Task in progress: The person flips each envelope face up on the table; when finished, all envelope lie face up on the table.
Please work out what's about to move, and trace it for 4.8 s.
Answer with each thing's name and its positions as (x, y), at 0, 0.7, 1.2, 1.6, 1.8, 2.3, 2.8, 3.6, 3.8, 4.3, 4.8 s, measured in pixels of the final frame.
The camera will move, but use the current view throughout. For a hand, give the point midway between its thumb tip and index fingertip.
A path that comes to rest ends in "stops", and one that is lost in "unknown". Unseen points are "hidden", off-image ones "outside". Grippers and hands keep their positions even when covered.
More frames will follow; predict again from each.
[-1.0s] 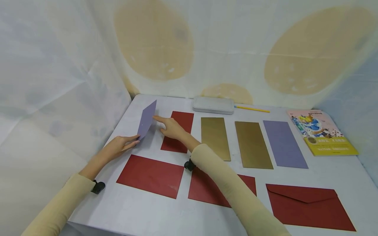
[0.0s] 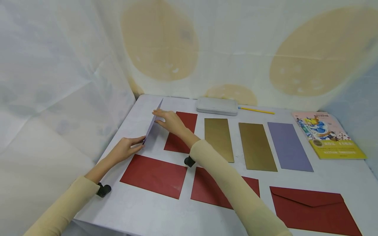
purple envelope: (153, 122) (150, 125) (150, 125) (149, 125) (148, 124) (144, 124) (144, 123) (147, 126) stops
left hand: (146, 143) (145, 144) (143, 135) (143, 136) (142, 135) (135, 134) (132, 132) (134, 137) (134, 137) (135, 139) (137, 142)
right hand: (155, 117) (151, 117) (150, 117) (150, 117) (152, 117) (154, 126) (155, 134) (156, 139) stops

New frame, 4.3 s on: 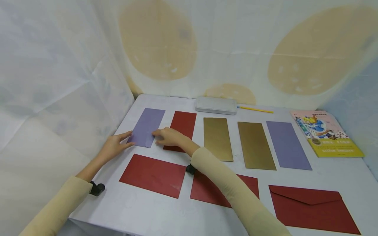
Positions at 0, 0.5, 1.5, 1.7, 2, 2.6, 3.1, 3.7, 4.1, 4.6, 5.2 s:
left hand: (134, 138) (136, 141) (150, 143) (156, 145) (164, 147) (175, 146) (173, 144) (173, 144) (173, 144) (172, 145) (170, 146)
right hand: (155, 139) (155, 140) (161, 136) (167, 134) (176, 130) (192, 120) (193, 120) (192, 117) (193, 117) (193, 117) (193, 112)

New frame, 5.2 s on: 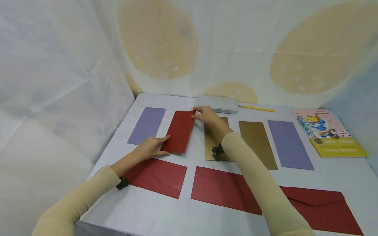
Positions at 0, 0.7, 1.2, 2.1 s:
right hand: (193, 112) (195, 108) (195, 105) (187, 103)

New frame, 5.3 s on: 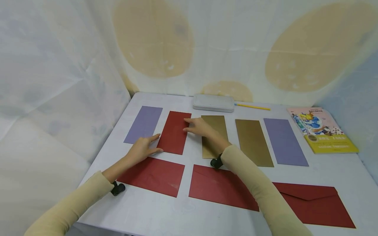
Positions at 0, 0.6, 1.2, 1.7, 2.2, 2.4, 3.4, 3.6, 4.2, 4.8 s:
gold envelope: (209, 142) (209, 142) (209, 142) (209, 142) (209, 142) (209, 142) (220, 140) (219, 139) (217, 139) (215, 139)
left hand: (163, 143) (167, 147) (169, 145) (181, 146) (199, 148) (206, 150) (212, 151) (210, 152) (207, 152) (204, 151)
right hand: (184, 125) (184, 130) (185, 128) (195, 126) (208, 123) (213, 122) (221, 119) stops

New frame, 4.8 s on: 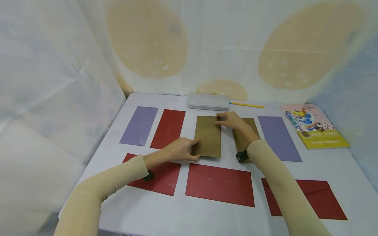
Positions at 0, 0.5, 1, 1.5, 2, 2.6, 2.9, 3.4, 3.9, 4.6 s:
gold envelope: (207, 136) (207, 137) (207, 135) (207, 132) (210, 130) (208, 129) (206, 129) (205, 128) (199, 127) (200, 132)
left hand: (200, 149) (199, 150) (199, 150) (200, 149) (202, 147) (202, 142) (203, 140) (200, 137) (192, 135) (190, 140)
right hand: (217, 119) (219, 117) (220, 113) (221, 109) (223, 106) (218, 104) (216, 104) (214, 101) (211, 117) (210, 125)

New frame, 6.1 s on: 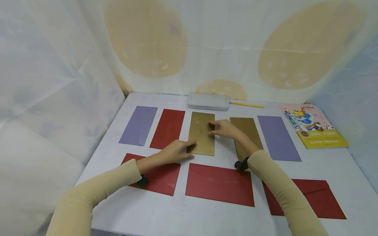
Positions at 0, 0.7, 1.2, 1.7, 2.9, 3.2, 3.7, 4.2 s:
left hand: (196, 149) (211, 150) (226, 154) (238, 153) (242, 154) (236, 155) (235, 150) (234, 152)
right hand: (210, 127) (223, 123) (236, 122) (252, 122) (251, 121) (252, 121) (251, 119) (254, 111)

